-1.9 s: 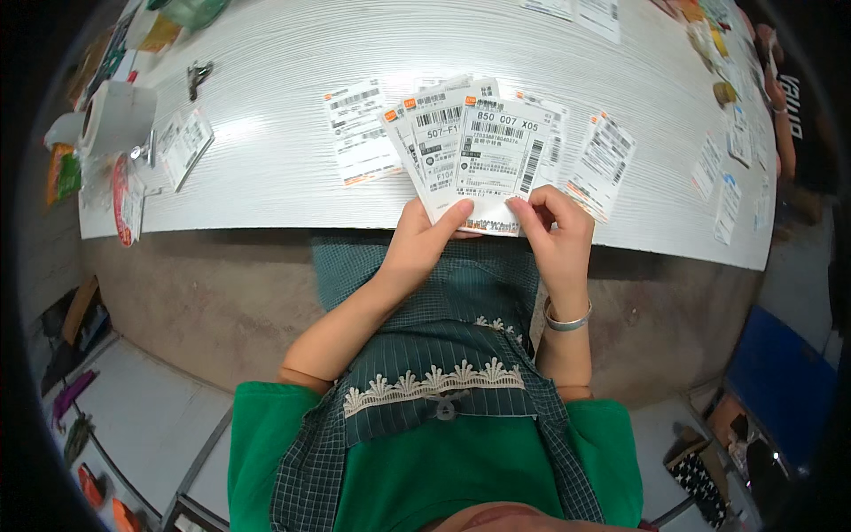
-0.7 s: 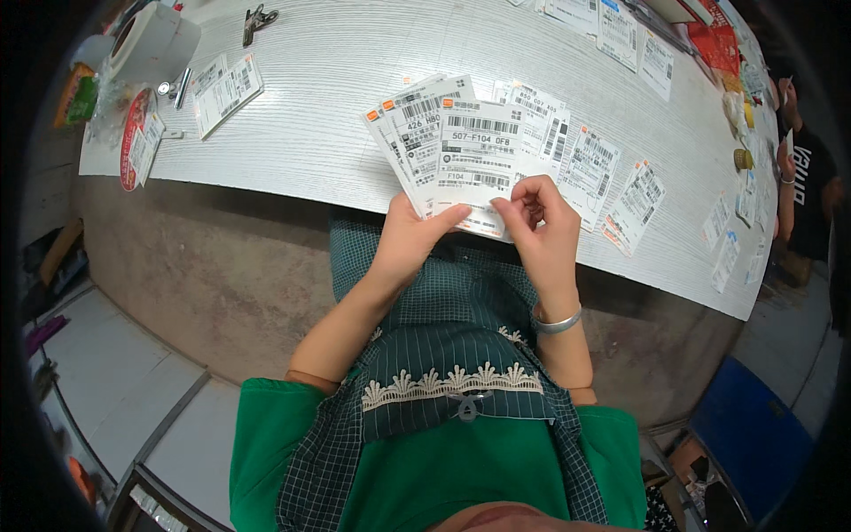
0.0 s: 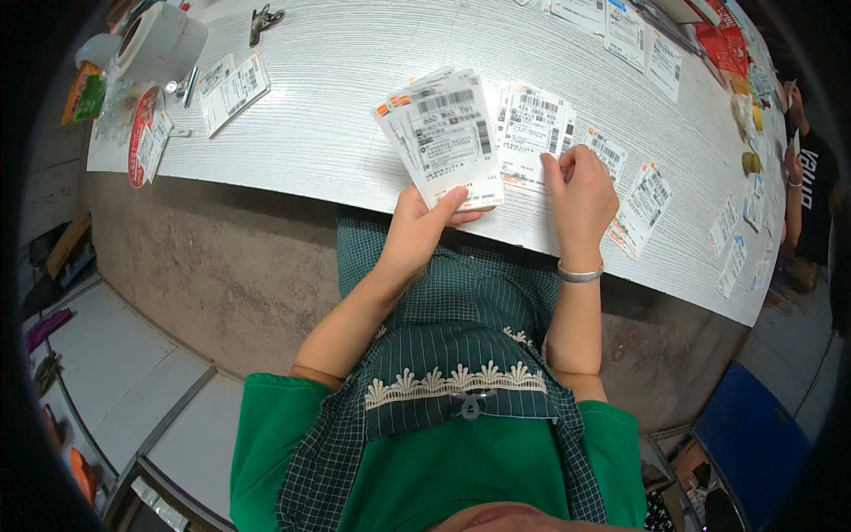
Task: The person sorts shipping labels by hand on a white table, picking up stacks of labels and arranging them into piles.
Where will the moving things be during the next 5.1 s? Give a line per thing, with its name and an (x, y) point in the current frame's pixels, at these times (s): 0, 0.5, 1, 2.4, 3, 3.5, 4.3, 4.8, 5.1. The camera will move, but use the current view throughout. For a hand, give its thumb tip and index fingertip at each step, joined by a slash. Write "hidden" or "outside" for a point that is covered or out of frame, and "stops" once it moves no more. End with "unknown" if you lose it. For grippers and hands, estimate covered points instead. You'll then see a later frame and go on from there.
fanned bunch of orange-logo shipping labels: (443, 137) (441, 144) (442, 144) (417, 137) (434, 140) (433, 147) (452, 156) hidden hidden
left hand: (468, 191)/(470, 174) (458, 192)/(461, 175) (456, 190)/(462, 175) (453, 186)/(461, 172) (455, 189)/(455, 168) (456, 193)/(457, 174) (466, 204)/(471, 185) (171, 427)/(231, 422) (271, 369)/(324, 342)
right hand: (550, 154)/(568, 169) (536, 161)/(556, 172) (499, 176)/(520, 188) (519, 159)/(532, 173) (540, 146)/(560, 165) (531, 153)/(549, 168) (485, 187)/(501, 193) (547, 162)/(564, 178) (491, 148)/(503, 156)

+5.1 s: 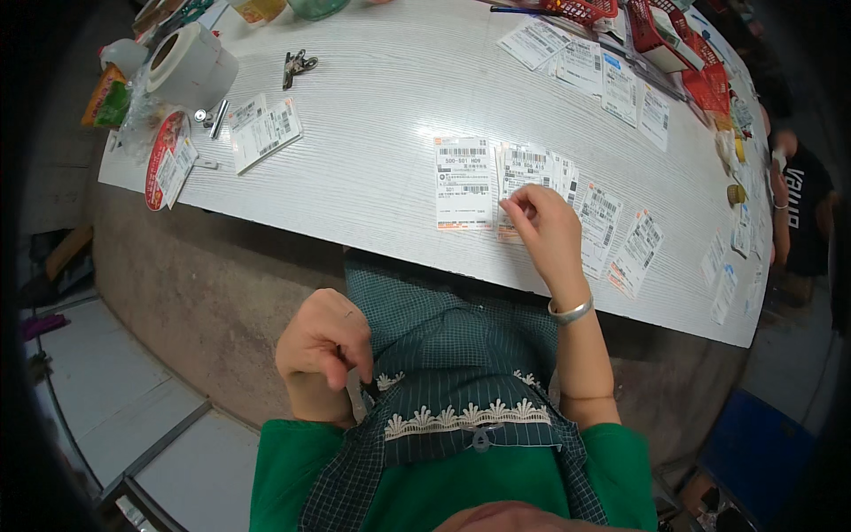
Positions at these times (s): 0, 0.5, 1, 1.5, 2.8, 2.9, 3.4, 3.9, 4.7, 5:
thin stack of orange-logo shipping labels: (464, 184) (465, 186) (465, 187) (454, 208) (469, 306) (476, 299) (480, 276) (425, 256) (394, 184) (394, 184)
thick stack of orange-logo shipping labels: (532, 176) (532, 176) (532, 176) (532, 176) (532, 176) (532, 176) (532, 176) (532, 176) (529, 209) (528, 220)
left hand: (318, 394)/(360, 375) (357, 360)/(373, 357) (367, 329)/(375, 344) (368, 203)/(394, 193) (454, 309)/(462, 300) (461, 296)/(470, 289) (462, 282)/(469, 279) (414, 265)/(422, 260) (468, 211)/(455, 159) (498, 216)/(485, 158)
right hand: (506, 205)/(516, 212) (476, 152)/(482, 132) (478, 162)/(485, 143) (469, 170)/(464, 155) (497, 281)/(495, 270) (501, 277)/(500, 262) (499, 290)/(510, 296) (518, 236)/(515, 235) (539, 196)/(547, 161) (536, 204)/(542, 176)

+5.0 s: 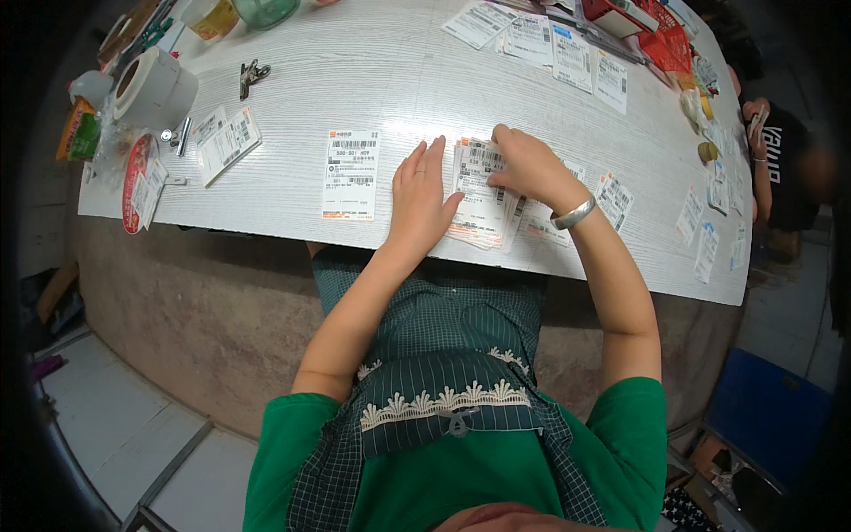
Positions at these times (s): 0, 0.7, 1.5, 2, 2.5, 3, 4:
thick stack of orange-logo shipping labels: (484, 193) (477, 182) (291, 248) (232, 224) (163, 185) (148, 192) (148, 192)
small pile of orange-logo shipping labels: (543, 222) (543, 222) (543, 222) (543, 222) (543, 222) (543, 222) (552, 202)
left hand: (459, 196)/(438, 140) (450, 204)/(447, 181) (229, 250)/(243, 232) (218, 261)/(214, 251) (145, 206)/(146, 196) (222, 167)/(214, 156) (333, 200)/(313, 179)
right hand: (496, 180)/(499, 151) (474, 206)/(488, 170) (353, 255)/(340, 246) (281, 245)/(277, 232) (355, 236)/(352, 225) (403, 249)/(402, 238) (567, 187)/(573, 171)

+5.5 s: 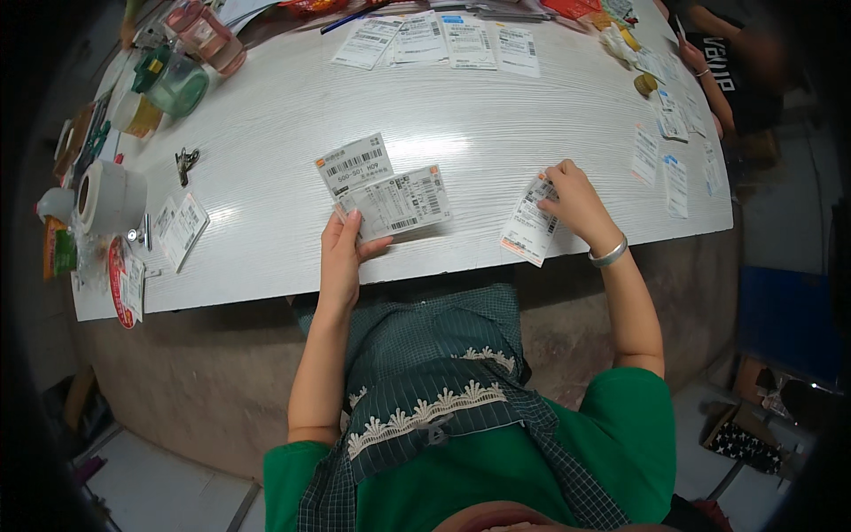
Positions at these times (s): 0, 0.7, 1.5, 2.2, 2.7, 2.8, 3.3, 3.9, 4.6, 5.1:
thin stack of orange-logo shipping labels: (356, 170) (372, 184) (312, 213) (171, 233) (166, 230) (166, 230) hidden hidden hidden hidden
label stack with yellow-logo top label: (519, 51) (519, 51) (519, 51) (519, 51) (519, 51) (519, 51) (519, 51) (499, 58) (354, 216) (285, 223)
left hand: (355, 209)/(369, 200) (353, 208)/(361, 189) (293, 239)/(288, 226) (171, 245)/(169, 247) (183, 247)/(165, 244) (231, 246)/(208, 231) (298, 245)/(286, 223) (297, 254)/(288, 234) (369, 250)/(384, 229) (309, 254)/(316, 235)
right hand: (542, 198)/(546, 180) (411, 172)/(410, 140) (338, 213)/(344, 207) (359, 242)/(350, 231) (407, 208)/(402, 193) (419, 177)/(416, 164) (540, 58)/(543, 54) (513, 55)/(514, 33) (376, 158)/(371, 149) (334, 206)/(347, 203)

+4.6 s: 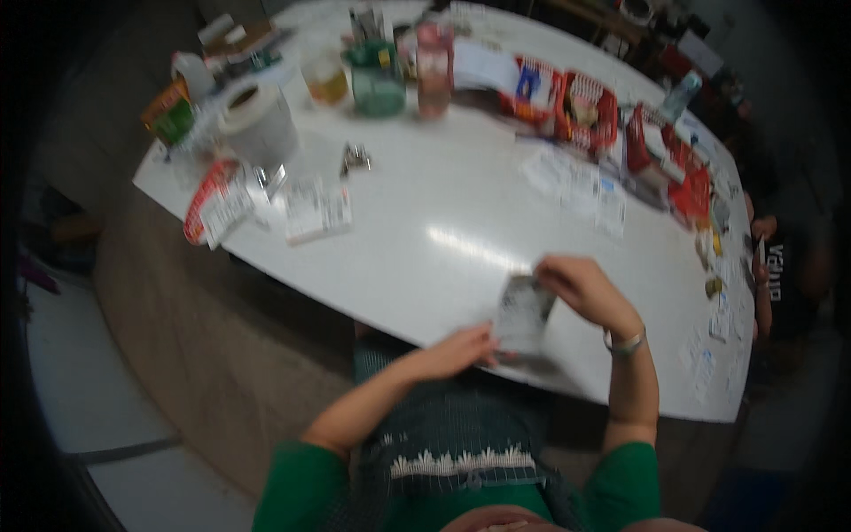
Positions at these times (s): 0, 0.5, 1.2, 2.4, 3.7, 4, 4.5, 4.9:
label stack with yellow-logo top label: (524, 314) (469, 286) (474, 277) (315, 216) (327, 214) stops
stack of blue-logo shipping labels: (548, 170) (548, 170) (548, 170) (548, 170) (540, 168) (540, 158) (540, 159) (523, 166)
left hand: (496, 338)/(505, 327) (456, 317)/(463, 305) (442, 305)/(454, 298) (290, 296)/(293, 284) (523, 167)/(513, 162) (519, 165)/(513, 151) (515, 166)/(511, 147) (505, 185)/(501, 170)
right hand: (548, 279)/(546, 271) (501, 295)/(506, 297) (523, 285)/(523, 288) (349, 201)/(356, 210) (517, 214)/(532, 197) (514, 212)/(527, 195) (517, 213)/(531, 196) (541, 216)/(552, 206)

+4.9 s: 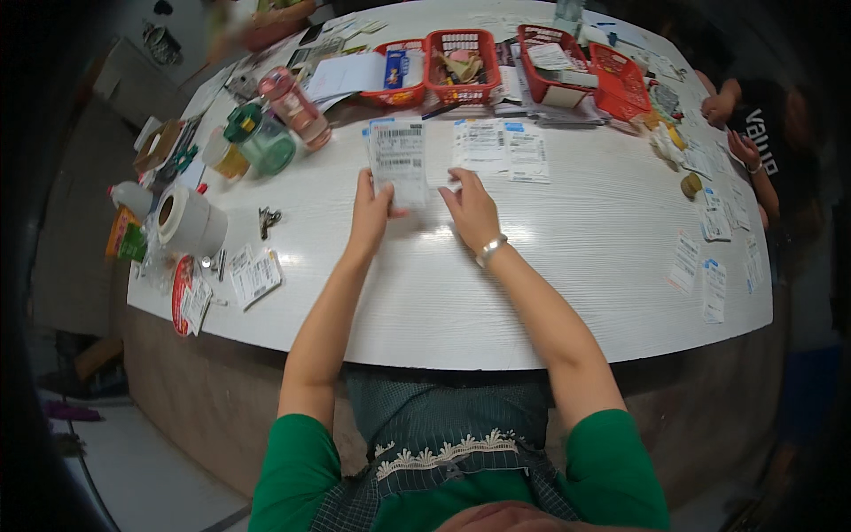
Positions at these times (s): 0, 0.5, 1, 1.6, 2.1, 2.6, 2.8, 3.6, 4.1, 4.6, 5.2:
stack of blue-logo shipping labels: (398, 160) (427, 308) (431, 315) (465, 303) (455, 302) (437, 295) (415, 299) (439, 292) (433, 296) (448, 302) (383, 315)
red-logo shipping label: hidden hidden hidden (521, 305) (508, 311) (545, 295) stops
blue-logo shipping label: hidden hidden hidden hidden hidden hidden hidden (611, 287) (538, 306) stops
blue-logo shipping label: hidden hidden hidden hidden hidden hidden hidden hidden (480, 309) (564, 294) (553, 301)
left hand: (391, 185)/(385, 172) (423, 339)/(442, 329) (444, 354)/(451, 343) (479, 342)/(487, 331) (481, 342)/(487, 331) (465, 340)/(466, 325) (436, 334)/(440, 323) (448, 328)/(456, 319) (465, 341)/(462, 325) (465, 339)/(470, 326) (407, 349)/(413, 334)
right hand: (437, 199)/(448, 182) (460, 317)/(461, 326) (475, 339)/(487, 345) (539, 332)/(538, 346) (533, 331)/(535, 340) (504, 325)/(521, 334) (512, 304)/(529, 307) (625, 305)/(622, 323) (509, 330)/(516, 330) (574, 312)/(585, 320) (470, 302)/(483, 308)

